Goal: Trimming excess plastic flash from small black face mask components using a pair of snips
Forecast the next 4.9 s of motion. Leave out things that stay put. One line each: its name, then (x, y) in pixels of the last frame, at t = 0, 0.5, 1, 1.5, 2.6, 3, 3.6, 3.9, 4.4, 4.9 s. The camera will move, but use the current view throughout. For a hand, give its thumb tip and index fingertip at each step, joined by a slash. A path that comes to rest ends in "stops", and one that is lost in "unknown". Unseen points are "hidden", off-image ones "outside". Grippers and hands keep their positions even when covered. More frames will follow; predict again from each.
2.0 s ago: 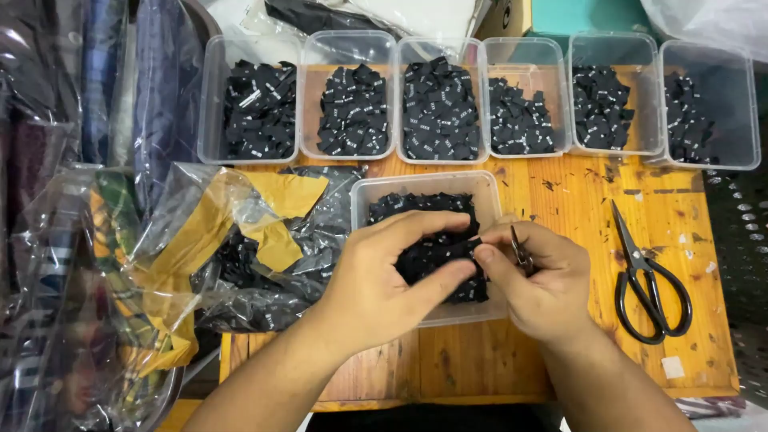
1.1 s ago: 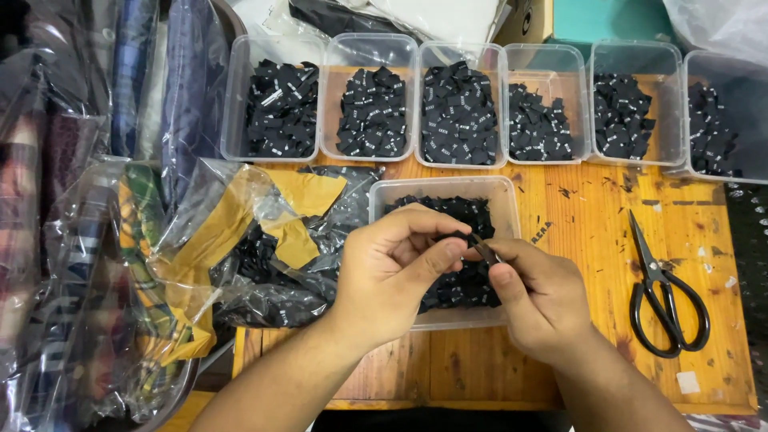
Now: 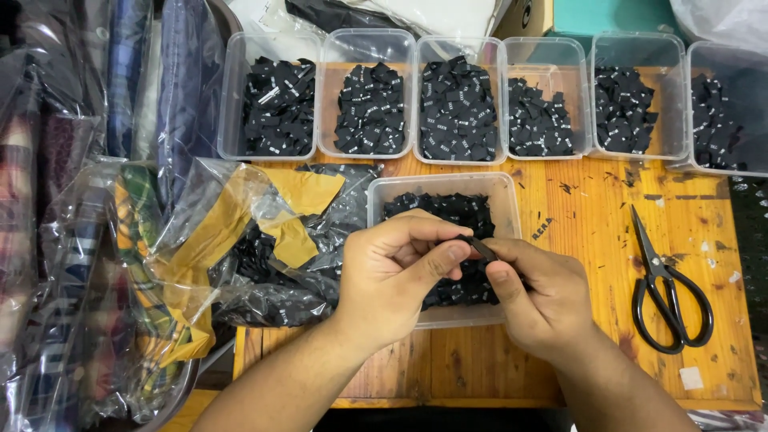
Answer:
small dark thread snips: (486, 253) (490, 254) (488, 256) (491, 256) (492, 261) (509, 251) (529, 248) (534, 242) (525, 264) (515, 262)
small black label piece: (464, 239) (466, 241) (467, 242) (467, 243) (470, 247) (464, 232) (488, 228) (498, 222) (484, 258) (484, 256)
left hand: (464, 251)/(467, 235) (463, 251)/(469, 237) (465, 254)/(468, 238) (462, 251)/(469, 237) (468, 259)/(473, 245) (457, 245)/(462, 212) (449, 258)/(485, 225) (461, 263)/(502, 231) (464, 240)/(478, 233) (478, 257)/(493, 250)
right hand: (493, 269)/(471, 248) (497, 268)/(476, 247) (495, 270)/(473, 253) (497, 266)/(474, 250) (493, 274)/(472, 258) (513, 259)/(488, 241) (503, 254)/(496, 240) (507, 251)/(503, 232) (500, 271)/(506, 276) (488, 270)/(486, 264)

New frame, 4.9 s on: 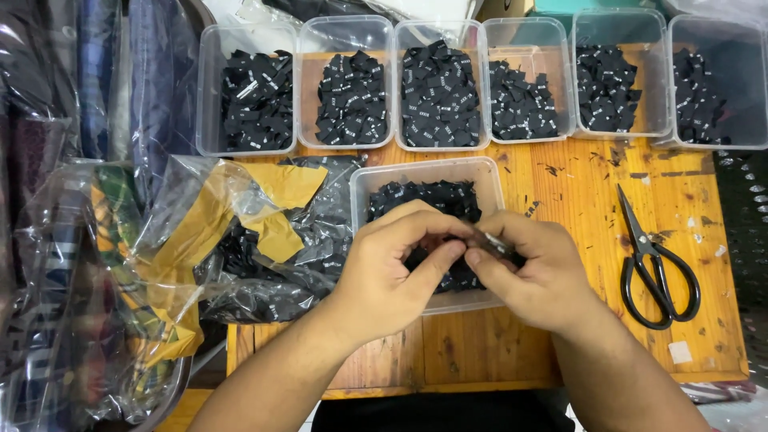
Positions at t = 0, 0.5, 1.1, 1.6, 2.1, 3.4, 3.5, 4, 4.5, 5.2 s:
small dark thread snips: (499, 246) (511, 236) (511, 215) (479, 238) (468, 241) stops
small black label piece: (466, 241) (468, 242) (444, 218) (443, 217) (443, 228) stops
left hand: (458, 242)/(471, 234) (460, 244)/(460, 242) (438, 226)/(433, 217) (439, 225)/(422, 209) (442, 239)/(426, 227) (445, 241)/(428, 229) stops
right hand: (472, 255)/(470, 249) (481, 242)/(481, 244) (521, 232)/(488, 226) (487, 253)/(457, 248) (474, 259)/(458, 253) stops

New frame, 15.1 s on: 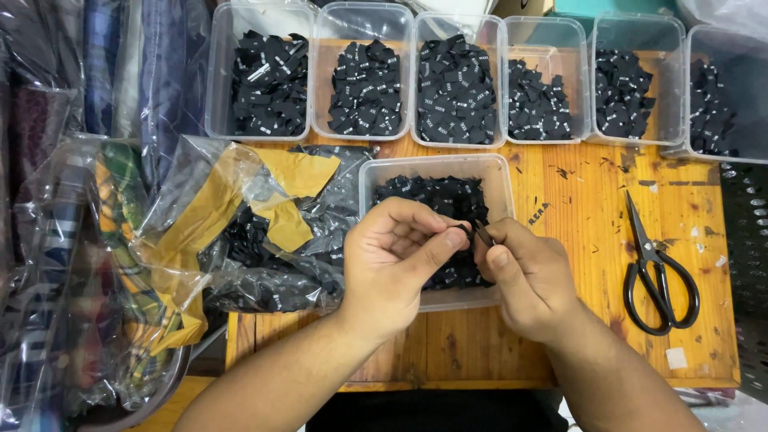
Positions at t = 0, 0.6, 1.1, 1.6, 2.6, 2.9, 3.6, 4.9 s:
small dark thread snips: (487, 239) (492, 231) (497, 229) (497, 231) (541, 217) (533, 225) (525, 237) (527, 246)
small black label piece: (461, 228) (413, 195) (427, 201) (418, 197) hidden hidden hidden hidden
left hand: (460, 240)/(441, 228) (404, 198)/(408, 187) (408, 215)/(437, 181) (417, 216)/(431, 178) (381, 226)/(423, 183) (373, 230)/(405, 199) (434, 211)/(437, 211) (443, 225)/(453, 214)
right hand: (495, 251)/(481, 265) (500, 247)/(483, 261) (504, 242)/(487, 260) (504, 246)/(484, 260) (536, 234)/(514, 225) (520, 238)/(504, 232) (494, 244)/(494, 235) (494, 242)/(491, 237)

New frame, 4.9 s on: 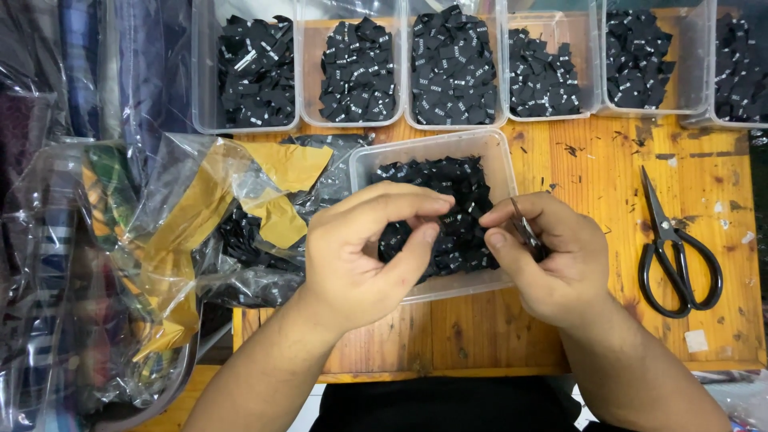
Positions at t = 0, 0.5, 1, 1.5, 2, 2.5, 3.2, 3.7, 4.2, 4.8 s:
small dark thread snips: (529, 235) (580, 255) (652, 284) (543, 227) (528, 234) (526, 232) (522, 232) (527, 237) (523, 235) (486, 245)
small black label piece: (442, 217) (447, 198) (433, 208) (433, 206) (466, 230) (467, 241) (468, 236) (465, 242) (447, 217) (443, 221)
left hand: (434, 219)/(444, 207) (434, 203)/(443, 186) (440, 217)/(419, 169) (441, 216)/(433, 191) (454, 228)/(452, 223) (470, 241)/(469, 232) (463, 242)/(461, 229) (472, 248)/(474, 229) (447, 223)/(449, 212) (438, 226)/(441, 218)
right hand: (495, 232)/(491, 226) (666, 322)/(683, 334) (615, 321)/(631, 291) (488, 241)/(497, 223) (477, 247)/(479, 232) (482, 247)/(484, 249) (486, 250)/(484, 247) (485, 251)/(490, 257) (529, 244)/(496, 219) (476, 264)/(473, 224)

